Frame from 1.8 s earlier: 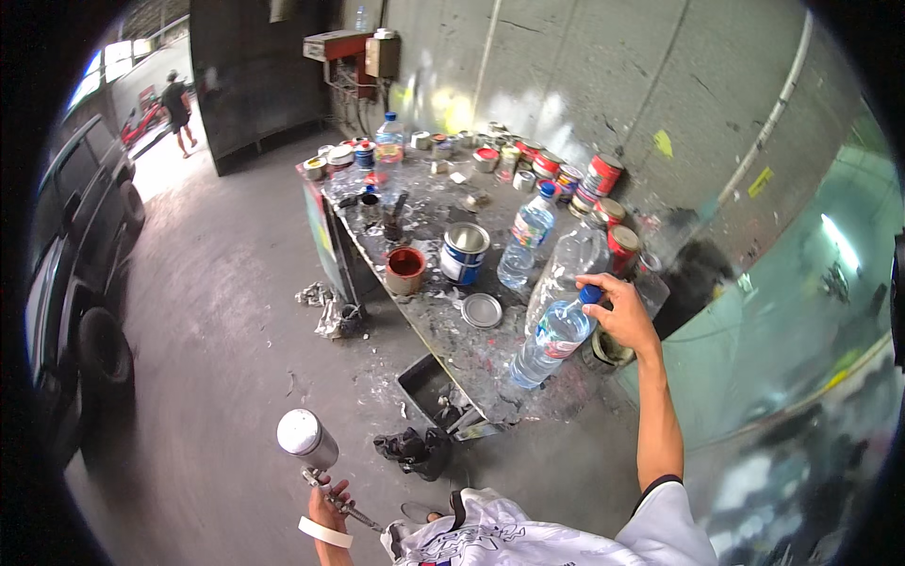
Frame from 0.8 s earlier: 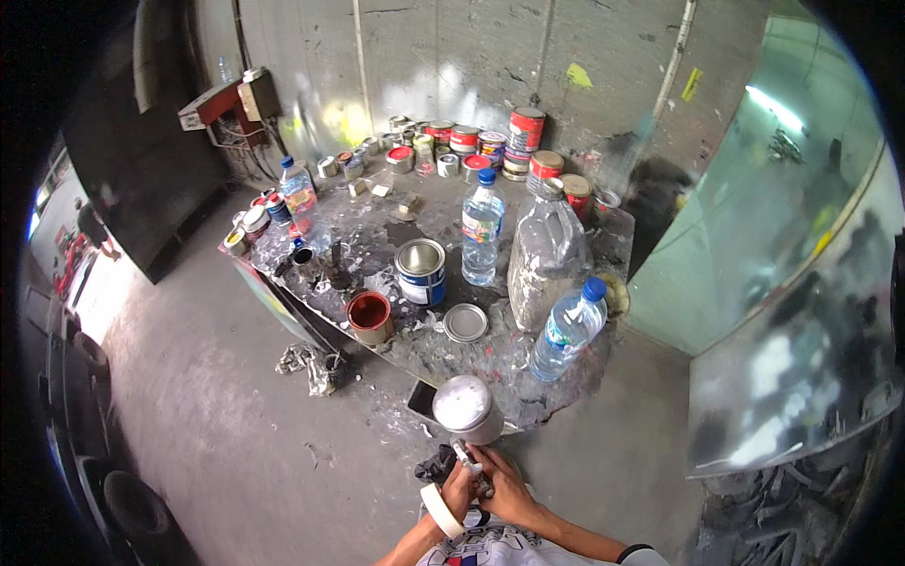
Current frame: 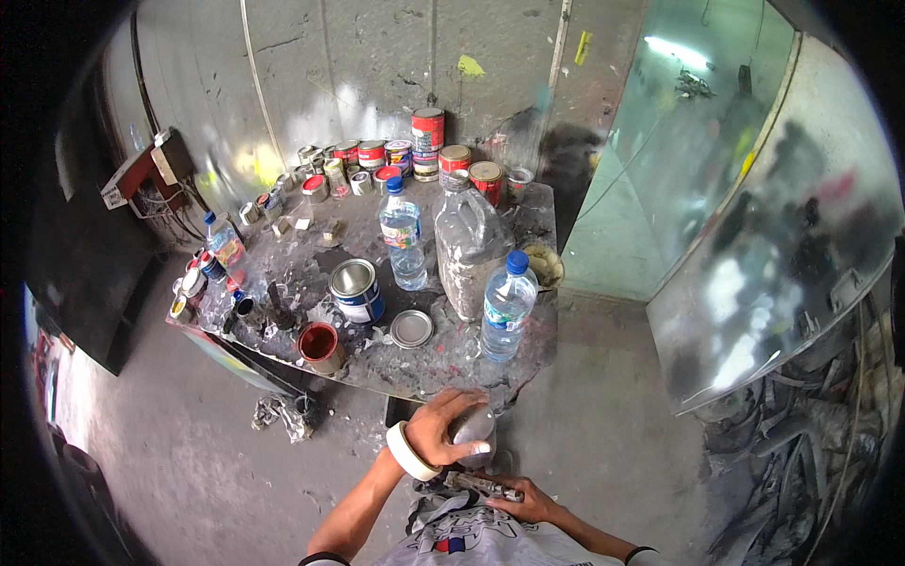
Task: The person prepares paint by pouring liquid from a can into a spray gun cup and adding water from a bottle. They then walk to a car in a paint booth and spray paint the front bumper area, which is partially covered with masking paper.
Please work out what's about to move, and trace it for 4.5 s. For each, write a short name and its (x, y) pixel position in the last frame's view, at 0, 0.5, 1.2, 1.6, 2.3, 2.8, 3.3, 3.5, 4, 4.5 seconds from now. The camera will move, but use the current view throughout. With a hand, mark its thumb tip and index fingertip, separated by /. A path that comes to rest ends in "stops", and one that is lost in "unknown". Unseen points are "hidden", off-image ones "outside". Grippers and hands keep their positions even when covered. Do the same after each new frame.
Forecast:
metal spray gun with cup: (474, 467) (489, 462) (520, 455) (531, 445) (510, 424) (506, 432) (476, 405) (464, 398) (460, 364) (462, 329)
round spray cup lid: (472, 424) (482, 413) (447, 375) stops
open blue and white paint can: (356, 290) (356, 290) (356, 290) (356, 290) (358, 286) (348, 283) (381, 357) (387, 355) (398, 354) (392, 359)
left hand: (485, 454)/(482, 399) (497, 425)/(484, 394) (411, 347)/(441, 362) (430, 365)/(425, 364) (383, 292)/(320, 273) (358, 286)/(311, 268) (391, 383)/(358, 329) (398, 381)/(365, 327) (411, 387)/(373, 323) (398, 427)/(355, 371)
right hand: (489, 502)/(480, 478) (492, 489)/(489, 470) (518, 490)/(521, 464) (524, 483)/(529, 458) (503, 470)/(507, 442) (495, 469)/(504, 450) (466, 454)/(474, 424) (462, 446)/(470, 418) (472, 416)/(474, 387) (500, 382)/(479, 350)

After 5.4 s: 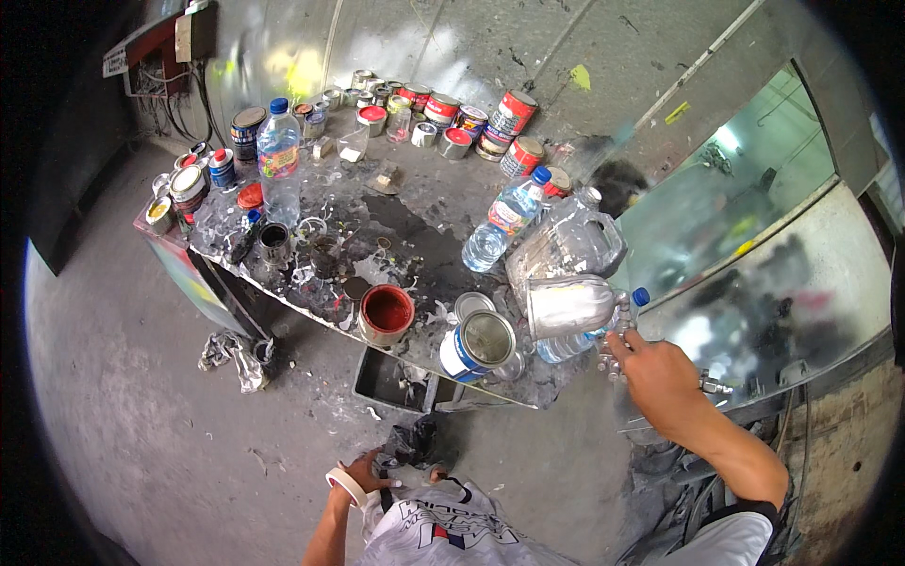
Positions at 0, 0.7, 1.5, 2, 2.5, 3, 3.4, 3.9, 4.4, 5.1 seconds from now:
metal spray gun with cup: (594, 308) (636, 293) (637, 289) (545, 357) (527, 413) (514, 423) (515, 433) (487, 426) (503, 443) (662, 449)
left hand: (398, 486)/(377, 448) (395, 485)/(373, 447) (388, 490)/(366, 457) (393, 483)/(376, 446) (514, 451)/(502, 414) (522, 436)/(519, 428) (519, 443)/(517, 433) (504, 449)/(500, 439) (515, 468)/(509, 464) (626, 421)/(625, 416)
right hand: (637, 372)/(620, 336) (680, 372)/(657, 331) (678, 363)/(658, 326) (545, 409)/(549, 379) (511, 436)/(521, 422) (507, 458)/(516, 437) (500, 466)/(512, 444) (493, 471)/(508, 438) (498, 484)/(511, 454) (649, 464)/(652, 457)

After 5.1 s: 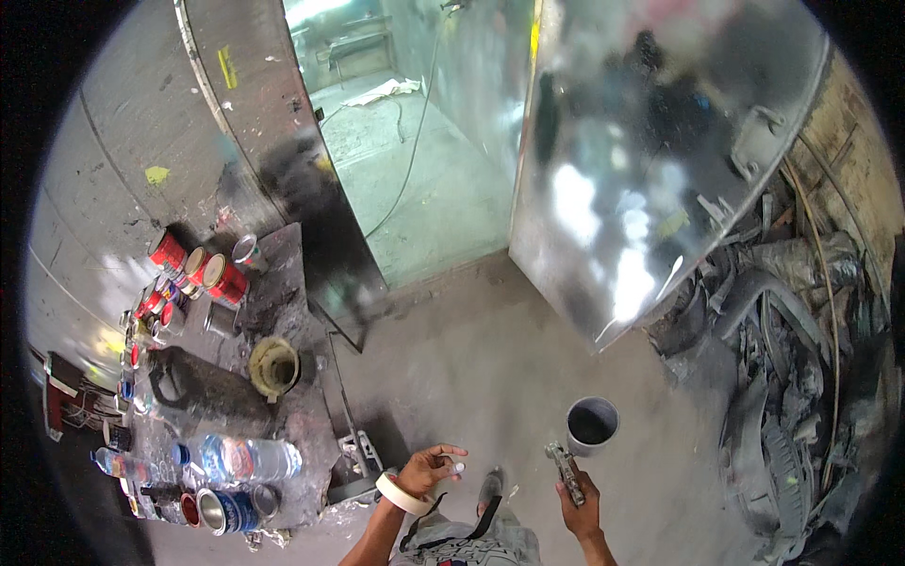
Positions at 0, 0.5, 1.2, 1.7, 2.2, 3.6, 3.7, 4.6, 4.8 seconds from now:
metal spray gun with cup: (581, 444) (522, 288) (430, 118) (423, 119) (425, 129) (410, 73) (413, 71) (456, 71) (477, 90)
green air hose: (400, 122) (400, 122) (400, 122) (400, 122) (400, 122) (344, 26) (344, 22) (373, 49) (380, 103)
left hand: (458, 468)/(462, 454) (418, 318)/(421, 322) (391, 187)/(393, 193) (399, 160)/(395, 166) (409, 152)/(401, 153) (316, 54)/(316, 60) (314, 49)/(313, 56) (418, 85)/(426, 97) (452, 132)/(457, 149)
right hand: (558, 486)/(567, 467) (503, 318)/(510, 308) (422, 129)/(425, 130) (409, 127)/(410, 126) (412, 133)/(417, 137) (401, 81)/(404, 82) (402, 80)/(406, 80) (449, 82)/(452, 84) (463, 103)/(465, 108)

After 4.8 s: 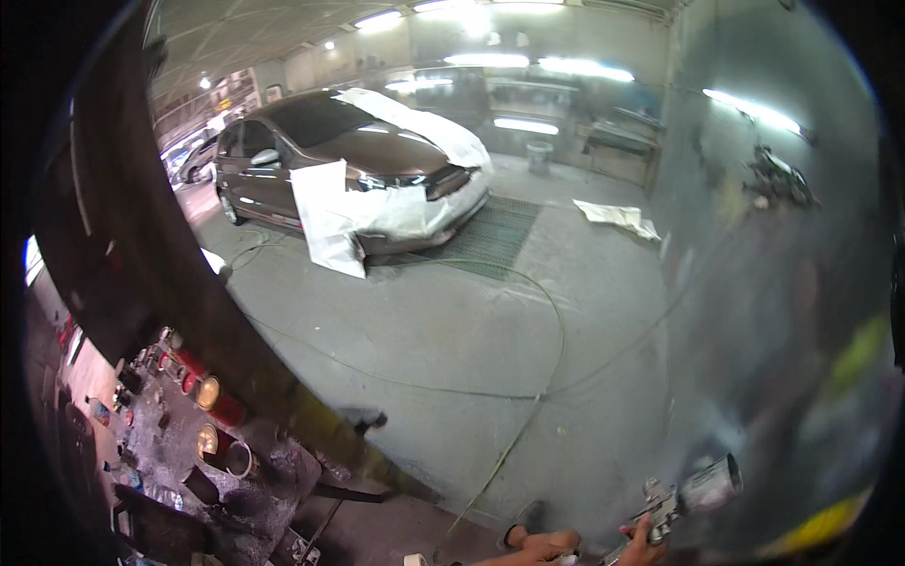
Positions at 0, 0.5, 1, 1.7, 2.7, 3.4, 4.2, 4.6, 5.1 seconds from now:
green air hose: (502, 460) outside hidden hidden hidden hidden outside outside hidden
blue bottle cap: hidden hidden hidden hidden hidden (127, 428) (127, 428) (128, 438) (121, 447)
left hand: (578, 554)/(569, 561) outside unknown
right hand: (649, 507)/(645, 509) outside unknown

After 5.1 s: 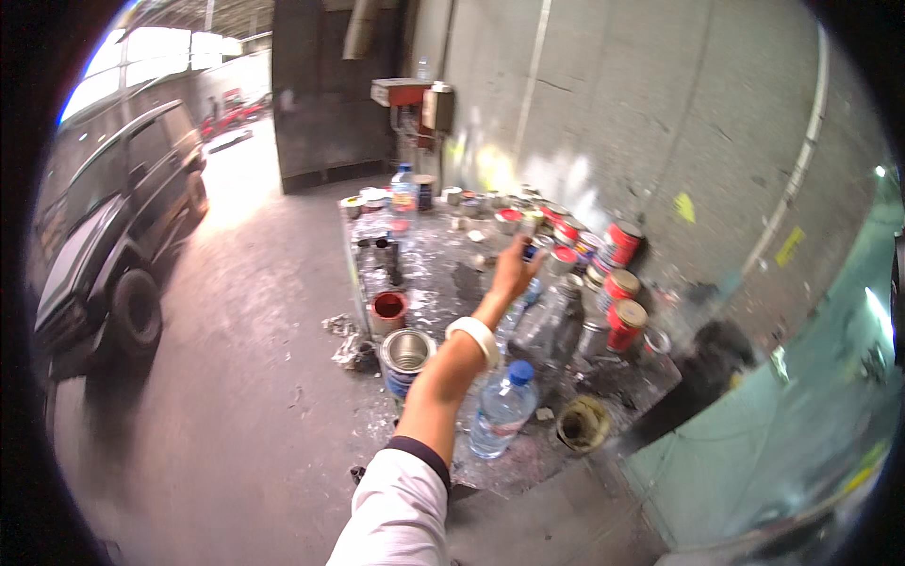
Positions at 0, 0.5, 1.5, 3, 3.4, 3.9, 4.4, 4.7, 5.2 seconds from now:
clear plastic bottle with colorful label: (520, 297) (520, 297) (516, 267) hidden hidden hidden hidden outside outside
blue bottle cap: (529, 250) (478, 245) (481, 338) hidden hidden hidden hidden hidden hidden
left hand: (543, 253)/(528, 240) (487, 248)/(481, 241) (508, 270)/(499, 246) unknown

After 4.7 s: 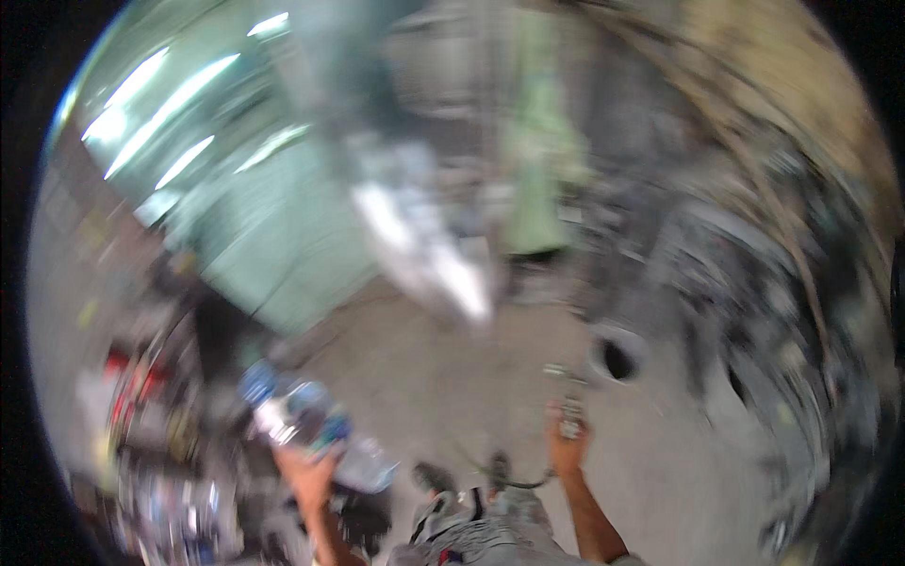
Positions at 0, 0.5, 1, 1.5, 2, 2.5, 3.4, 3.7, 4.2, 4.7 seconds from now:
metal spray gun with cup: (597, 374) (611, 407) (623, 438) (665, 436) (671, 426) (653, 417) (644, 413) (645, 414) (683, 412) (709, 411)
green air hose: (509, 481) (376, 438) (462, 507) (407, 461) (437, 480) (396, 419) (402, 426) (403, 425) (419, 434) (445, 473)
clear plastic bottle with colorful label: (317, 430) (189, 487) (171, 458) hidden hidden hidden hidden hidden hidden hidden
left hand: (340, 446)/(303, 416) (203, 482)/(171, 480) (187, 439)/(171, 450) (194, 431)/(172, 441) (479, 425)/(482, 407) (612, 396)/(624, 392) (601, 396)/(616, 408) (602, 397)/(618, 409) (580, 433)/(581, 435) (564, 443)/(565, 447)
right hand: (552, 417)/(562, 400) (558, 416)/(574, 403) (606, 441)/(618, 431) (614, 441)/(613, 446) (623, 436)/(621, 437) (611, 430)/(617, 423) (601, 430)/(624, 419) (601, 431)/(624, 419) (634, 423)/(633, 425) (676, 417)/(658, 422)

